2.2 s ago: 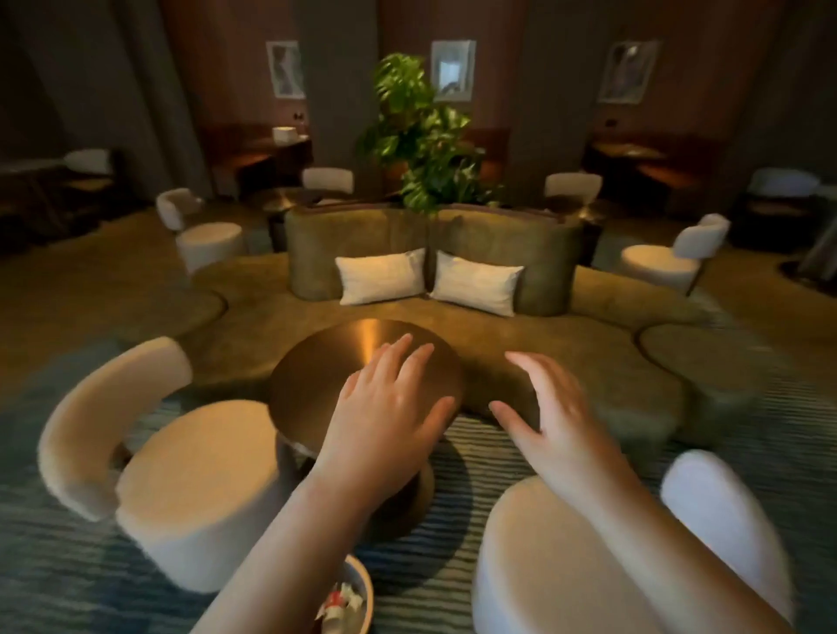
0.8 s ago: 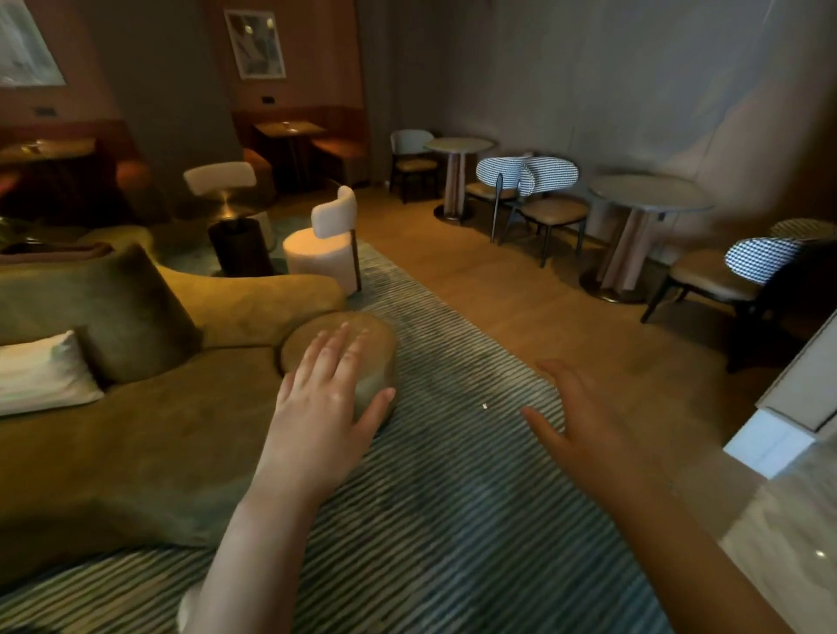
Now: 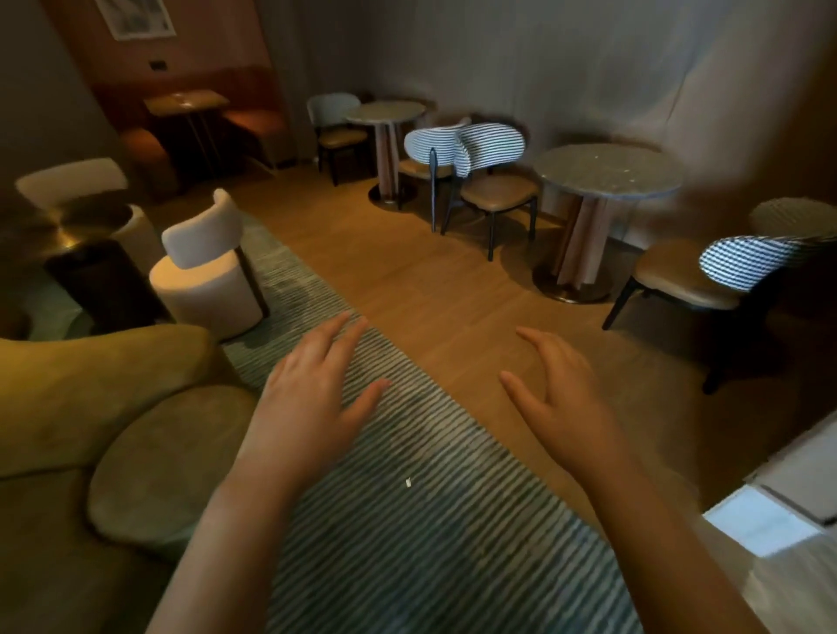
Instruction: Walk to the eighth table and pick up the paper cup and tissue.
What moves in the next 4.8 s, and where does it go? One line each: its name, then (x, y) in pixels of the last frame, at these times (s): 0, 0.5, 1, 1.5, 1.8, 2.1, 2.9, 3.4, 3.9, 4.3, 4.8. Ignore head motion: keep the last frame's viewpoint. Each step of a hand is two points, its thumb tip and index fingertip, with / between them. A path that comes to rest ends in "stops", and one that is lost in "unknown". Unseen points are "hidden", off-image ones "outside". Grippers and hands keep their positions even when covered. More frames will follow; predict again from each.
left hand: (387, 380)/(367, 312) (395, 207)/(374, 182) (444, 142)/(435, 124) (422, 120)/(410, 112) (397, 102)/(385, 91) (385, 75)/(374, 66) (310, 50)/(298, 43) (270, 47)/(261, 40) (244, 52)/(235, 44) (219, 58)/(210, 51) (207, 61)/(200, 54)
right hand: (498, 372)/(512, 323) (440, 215)/(444, 194) (474, 150)/(478, 133) (442, 119)/(440, 111) (415, 99)/(412, 90) (399, 80)/(397, 70) (320, 50)/(315, 43) (279, 55)/(274, 46) (255, 55)/(250, 47) (232, 60)/(226, 53) (220, 64)/(217, 58)

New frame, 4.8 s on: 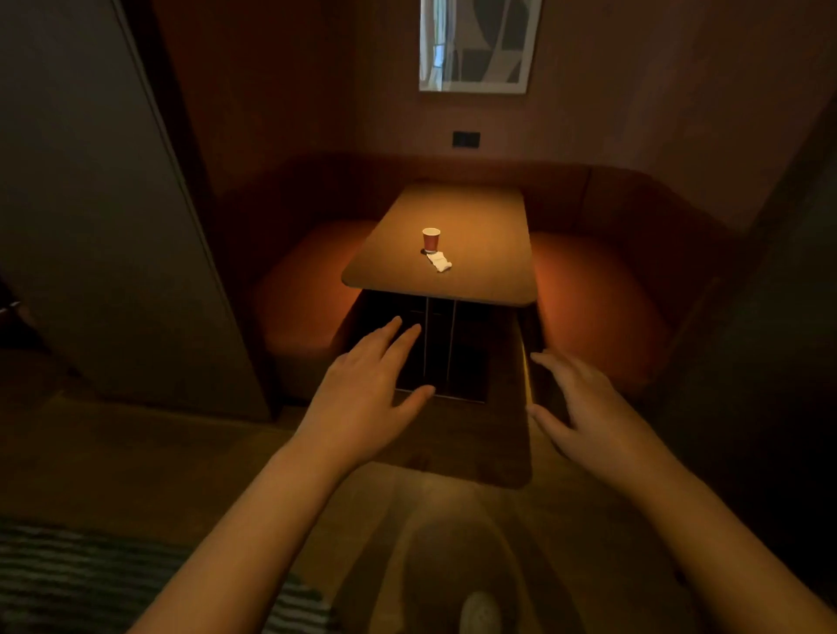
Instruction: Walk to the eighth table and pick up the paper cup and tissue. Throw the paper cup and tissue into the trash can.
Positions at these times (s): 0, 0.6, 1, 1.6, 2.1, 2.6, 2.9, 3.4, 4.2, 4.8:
red paper cup: (432, 239) (432, 239) (432, 239) (432, 239) (431, 237) (423, 240) (397, 227) (341, 226) (397, 589) hidden
crumpled white tissue: (438, 261) (438, 261) (438, 261) (438, 261) (451, 262) (450, 268) (425, 243) (369, 230) (366, 492) hidden
left hand: (435, 385)/(419, 312) (435, 247)/(425, 218) (422, 221)/(415, 202) (426, 233)/(425, 218) (430, 238)/(432, 232) (422, 235)/(423, 236) (401, 225)/(400, 223) (354, 226)/(348, 224) (429, 568)/(415, 583) unknown
right hand: (524, 403)/(529, 344) (476, 253)/(477, 234) (449, 242)/(453, 227) (440, 265)/(440, 259) (451, 266)/(451, 265) (452, 267)/(452, 267) (428, 236)/(428, 234) (371, 216)/(361, 213) (353, 487)/(338, 504) unknown

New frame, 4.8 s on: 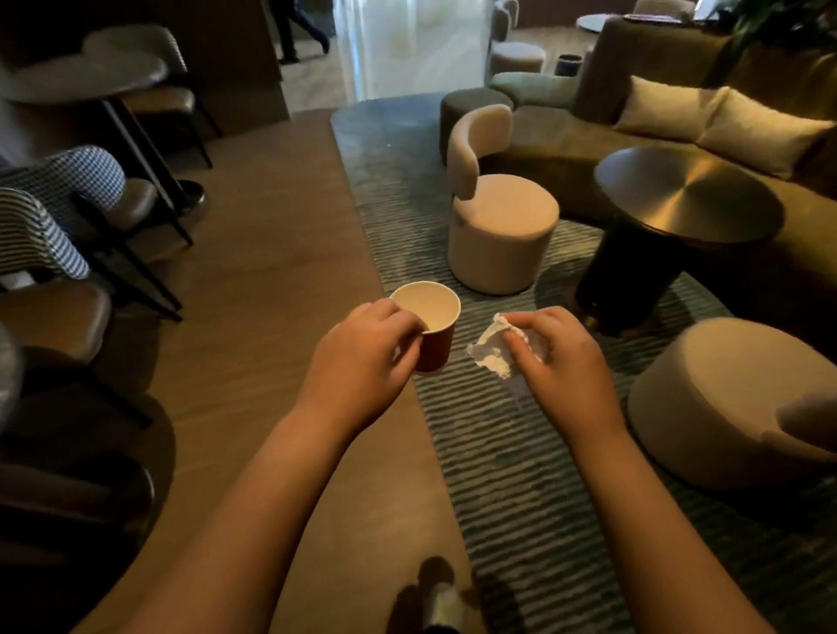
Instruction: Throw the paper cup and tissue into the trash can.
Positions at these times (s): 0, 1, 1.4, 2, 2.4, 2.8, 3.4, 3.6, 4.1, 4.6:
red paper cup: (426, 323) (345, 56) (368, 25) (354, 4) outside outside outside outside outside outside
crumpled white tissue: (502, 352) (389, 69) (398, 31) (378, 11) outside outside outside outside outside outside
left hand: (418, 342)/(420, 333) (342, 61)/(345, 60) (365, 27)/(367, 27) (352, 6)/(353, 4) outside outside outside outside outside outside
right hand: (509, 332)/(500, 319) (391, 61)/(390, 58) (399, 26)/(398, 24) (378, 7)/(378, 7) outside outside outside outside outside outside

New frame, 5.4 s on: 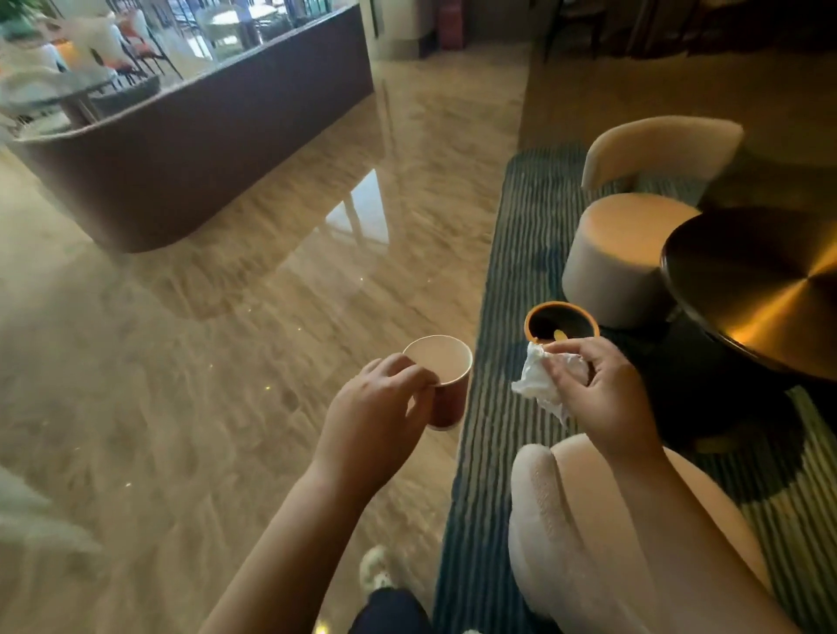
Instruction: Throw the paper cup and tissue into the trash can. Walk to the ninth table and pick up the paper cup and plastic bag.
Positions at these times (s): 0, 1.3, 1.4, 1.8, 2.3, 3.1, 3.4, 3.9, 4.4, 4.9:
red paper cup: (439, 378) (556, 254) (557, 264) (565, 275) hidden hidden hidden hidden hidden hidden
crumpled white tissue: (545, 379) (584, 266) (581, 276) (571, 280) hidden hidden hidden hidden hidden hidden
left hand: (424, 391)/(431, 388) (549, 255)/(552, 259) (549, 265)/(553, 268) (556, 277)/(566, 278) (635, 146)/(658, 137) outside (754, 153)/outside unknown
right hand: (547, 358)/(547, 351) (582, 268)/(585, 264) (577, 278)/(581, 272) (580, 282)/(587, 280) (642, 163)/(668, 159) (669, 43)/outside (698, 250)/outside unknown

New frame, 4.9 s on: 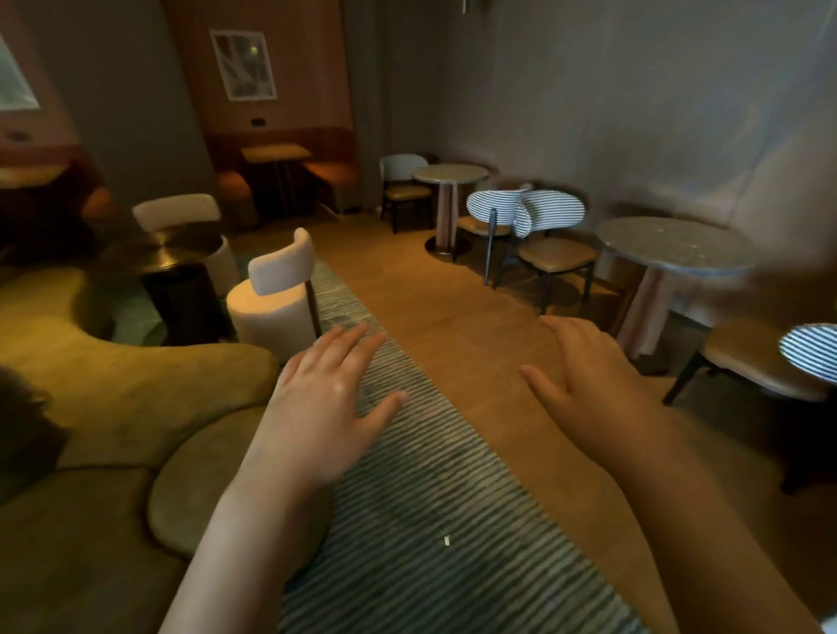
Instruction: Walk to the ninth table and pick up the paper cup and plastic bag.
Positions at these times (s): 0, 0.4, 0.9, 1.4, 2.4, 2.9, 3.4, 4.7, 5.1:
left hand: (404, 391)/(385, 322) (418, 228)/(399, 196) (418, 165)/(409, 147) (345, 158)/(333, 149) (308, 139)/(302, 135) (283, 128)/(279, 125) (258, 129)/(251, 124) (141, 124)/(130, 118) (94, 131)/(82, 125)
right hand: (519, 361)/(535, 305) (455, 221)/(456, 197) (436, 164)/(437, 149) (354, 157)/(351, 146) (316, 138)/(314, 134) (295, 127)/(293, 122) (272, 128)/(271, 123) (144, 125)/(138, 120) (97, 133)/(89, 127)

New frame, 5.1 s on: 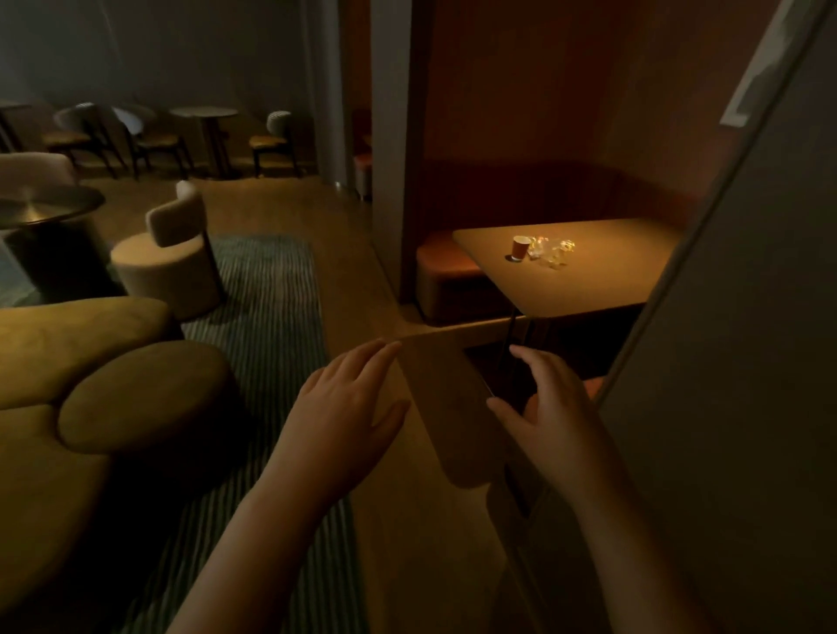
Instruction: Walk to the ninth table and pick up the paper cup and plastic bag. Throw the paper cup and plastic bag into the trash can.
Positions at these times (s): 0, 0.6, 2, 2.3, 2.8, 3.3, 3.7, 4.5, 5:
red paper cup: (519, 248) (519, 248) (524, 240) (519, 251) (494, 224) (402, 192) (323, 179) (284, 258) (260, 401)
clear plastic bag with yellow print: (551, 251) (551, 251) (551, 251) (543, 248) (521, 237) (442, 212) (368, 202) (310, 236) (269, 332)
left hand: (415, 399)/(402, 328) (472, 232)/(471, 202) (528, 235)/(529, 231) (525, 245)/(526, 247) (501, 220)/(501, 219) (416, 187)/(411, 184) (344, 173)/(336, 161) (313, 233)/(299, 224) (300, 342)/(273, 336)
right hand: (487, 395)/(509, 339) (511, 254)/(528, 234) (552, 240)/(564, 230) (555, 253)/(566, 244) (540, 230)/(539, 230) (443, 191)/(442, 190) (363, 175)/(364, 171) (291, 205)/(290, 200) (224, 292)/(223, 285)

